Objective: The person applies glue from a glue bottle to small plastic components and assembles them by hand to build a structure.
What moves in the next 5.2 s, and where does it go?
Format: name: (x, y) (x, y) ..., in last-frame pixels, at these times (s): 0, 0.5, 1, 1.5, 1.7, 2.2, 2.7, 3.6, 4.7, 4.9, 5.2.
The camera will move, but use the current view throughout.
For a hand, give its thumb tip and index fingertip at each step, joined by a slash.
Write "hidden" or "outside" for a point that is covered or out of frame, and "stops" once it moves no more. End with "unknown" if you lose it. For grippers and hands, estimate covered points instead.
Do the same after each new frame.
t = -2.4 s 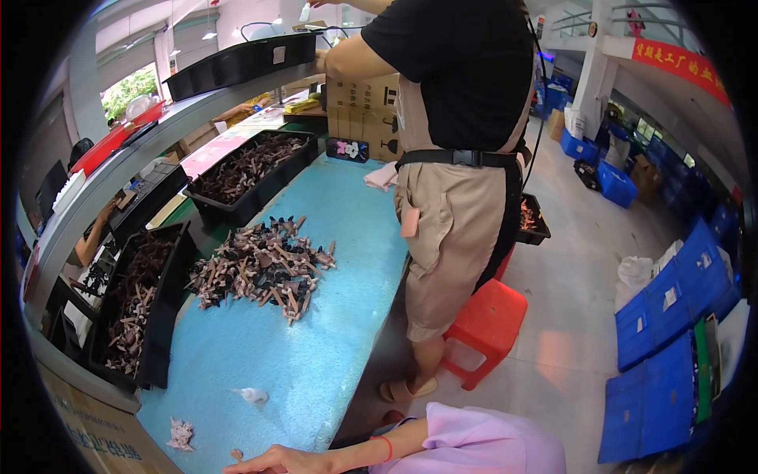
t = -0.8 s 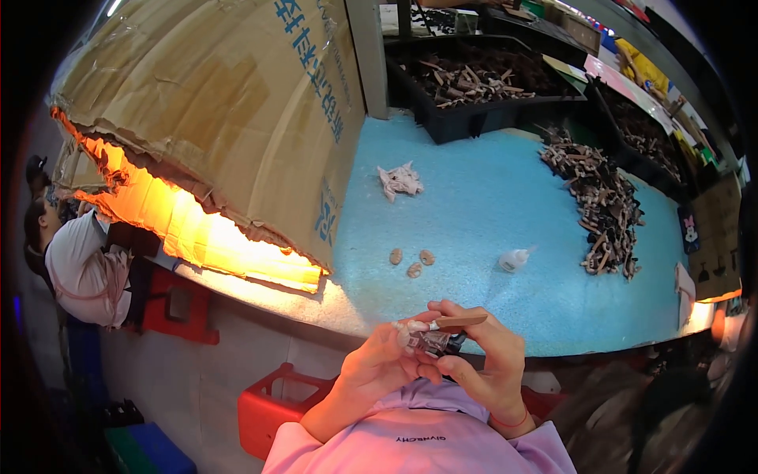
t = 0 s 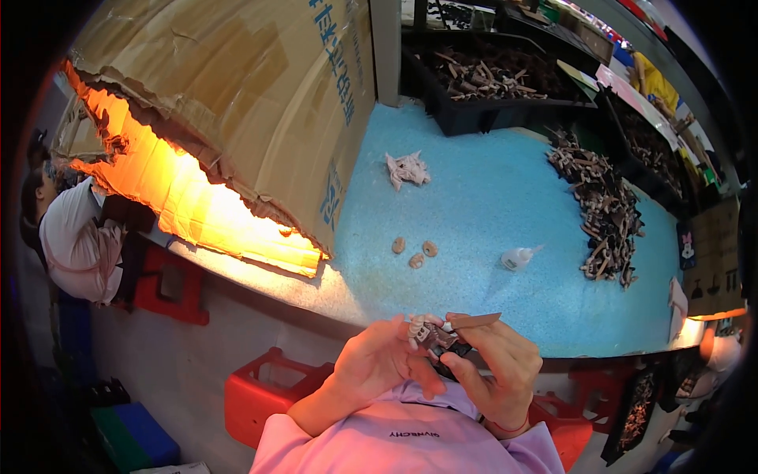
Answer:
small brown and black plastic figurine with sword: (436, 339) (437, 358) (443, 357) (435, 350) (431, 348) (429, 337) (431, 324) (433, 305) (423, 308) (424, 311) (415, 318)
left hand: (386, 315)/(433, 336) (385, 334)/(443, 351) (414, 373)/(451, 346) (435, 384)/(434, 329) (434, 366)/(430, 328) (427, 370)/(428, 320) (386, 318)/(437, 318) (394, 308)/(436, 298) (378, 310)/(424, 301) (377, 313)/(421, 301) (391, 330)/(420, 303)
right hand: (441, 362)/(460, 336) (439, 376)/(452, 341) (445, 371)/(455, 317) (449, 363)/(463, 302) (452, 357)/(465, 302) (454, 350)/(466, 299) (458, 342)/(469, 294) (457, 336)/(464, 294) (451, 337)/(448, 327) (454, 339)/(453, 332) (460, 335)/(459, 332)

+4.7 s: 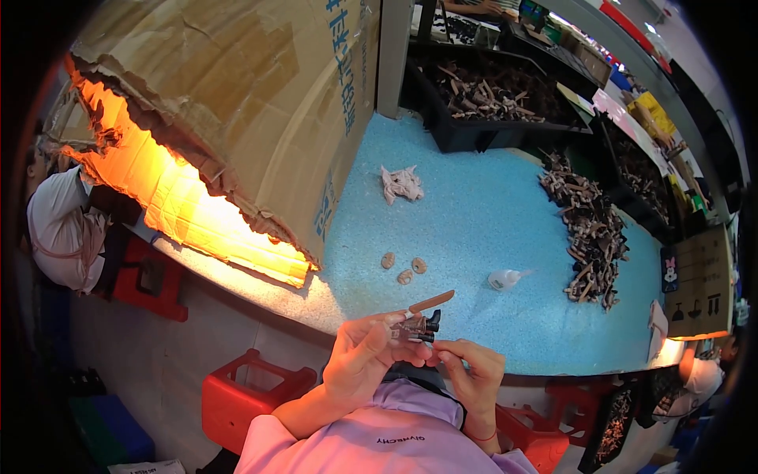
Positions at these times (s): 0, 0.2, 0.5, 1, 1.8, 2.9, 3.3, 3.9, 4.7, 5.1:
small brown and black plastic figurine with sword: (413, 327) (414, 331) (407, 338) (409, 349) (412, 347) (416, 348) (423, 358) (432, 358) (446, 350) (442, 348)
left hand: (370, 328)/(414, 319) (369, 331)/(411, 319) (383, 349)/(411, 322) (390, 374)/(408, 330) (368, 346)/(413, 338) (397, 363)/(416, 332) (430, 382)/(420, 334) (435, 383)/(423, 342) (449, 373)/(438, 334) (451, 375)/(445, 332)
right hand: (438, 354)/(435, 344) (440, 356)/(440, 350) (446, 353)/(446, 350) (449, 351)/(444, 347) (450, 359)/(456, 327) (457, 365)/(473, 316) (440, 392)/(476, 292) (433, 372)/(458, 291) (452, 359)/(465, 293) (452, 359)/(464, 299)

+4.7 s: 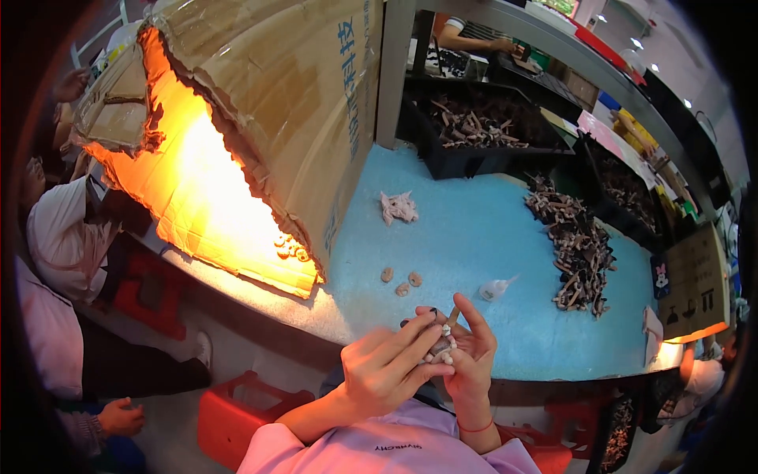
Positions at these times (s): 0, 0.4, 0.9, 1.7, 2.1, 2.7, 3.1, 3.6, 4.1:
small brown and black plastic figurine with sword: (439, 345) (436, 343) (448, 337) (456, 328) (455, 327) (461, 327) (461, 325) (461, 320) (458, 319)
left hand: (444, 365)/(432, 328) (446, 368)/(438, 326) (449, 360)/(442, 321) (456, 353)/(446, 317) (452, 354)/(442, 317) (462, 361)/(453, 327) (463, 359)/(452, 327) (466, 361)/(453, 323) (462, 356)/(449, 320)
right hand: (446, 353)/(455, 295) (446, 353)/(454, 300) (454, 348)/(460, 298) (455, 330)/(472, 290) (457, 336)/(473, 291) (460, 336)/(474, 291) (466, 333)/(472, 294) (469, 326)/(476, 284) (466, 325)/(464, 296)

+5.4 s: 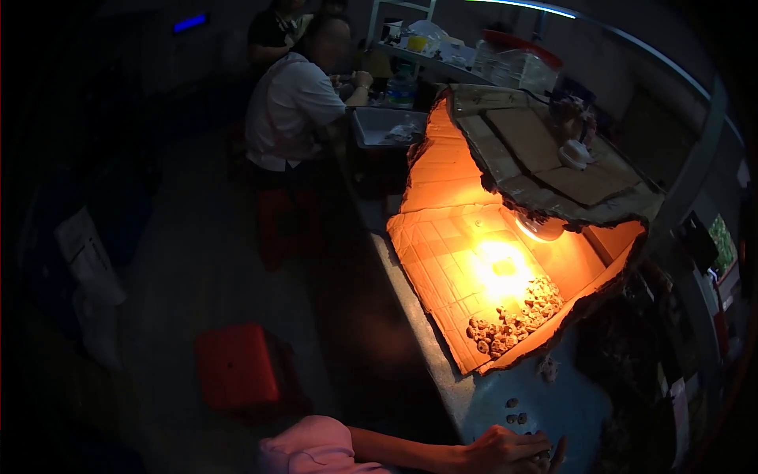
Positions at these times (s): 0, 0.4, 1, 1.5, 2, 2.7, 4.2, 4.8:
small brown and black plastic figurine with sword: (540, 457) (543, 459) (543, 460) (552, 466) (556, 471) outside outside (554, 466)
left hand: (531, 473)/(543, 450) outside/(544, 452) outside/(546, 454) outside/(556, 460) outside/(560, 463) outside/(564, 469) outside/(563, 459) (520, 468)/(559, 447)
right hand: (537, 463)/(554, 444) (532, 465)/(544, 453) (542, 464)/(549, 449) (538, 473)/(563, 454) outside/(574, 459) outside/(567, 461) outside/(574, 466) outside/(579, 460)

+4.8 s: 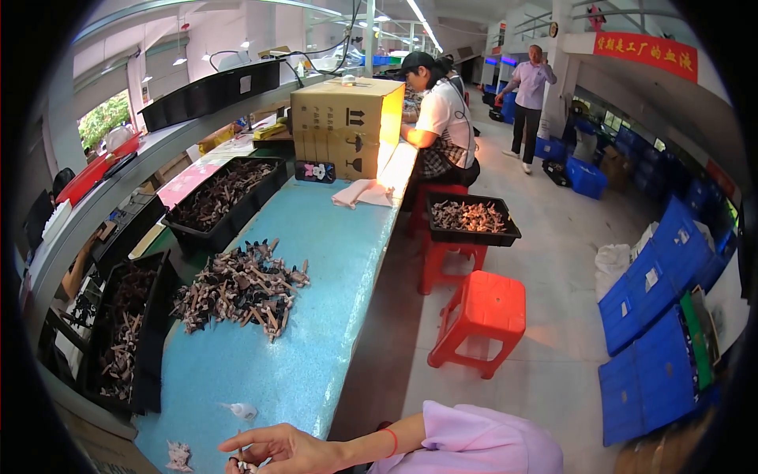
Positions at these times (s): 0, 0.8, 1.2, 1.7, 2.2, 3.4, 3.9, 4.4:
small brown and black plastic figurine with sword: (244, 466) (239, 472) (239, 468) (245, 458) (238, 452) outside outside outside
left hand: outside/(225, 463) outside/(219, 471) outside/(221, 465) (258, 473)/(229, 457) (264, 473)/(233, 455) outside outside outside
right hand: outside/(218, 446) outside/(213, 455) outside/(219, 454) outside/(225, 446) (258, 473)/(225, 444) outside/(222, 459) (258, 461)/(228, 430) (252, 462)/(220, 429)

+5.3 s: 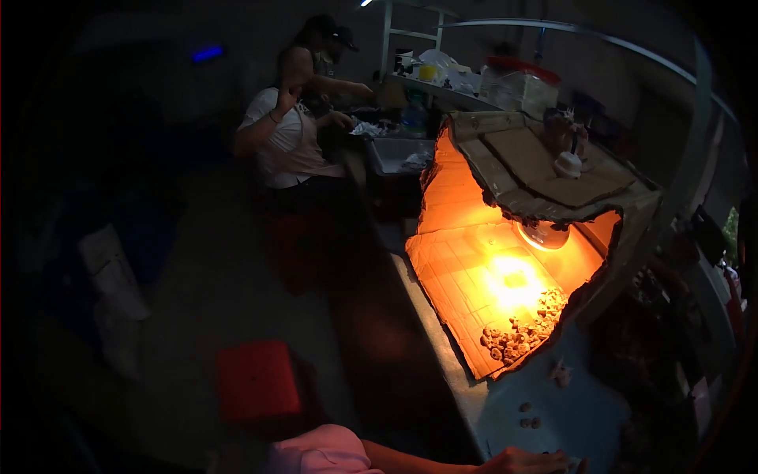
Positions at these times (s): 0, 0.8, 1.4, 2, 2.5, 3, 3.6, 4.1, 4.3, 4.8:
left hand: outside/(567, 467) outside outside outside outside outside outside outside outside/(542, 473) outside
right hand: (573, 465)/(560, 459) outside outside outside outside outside outside outside outside outside

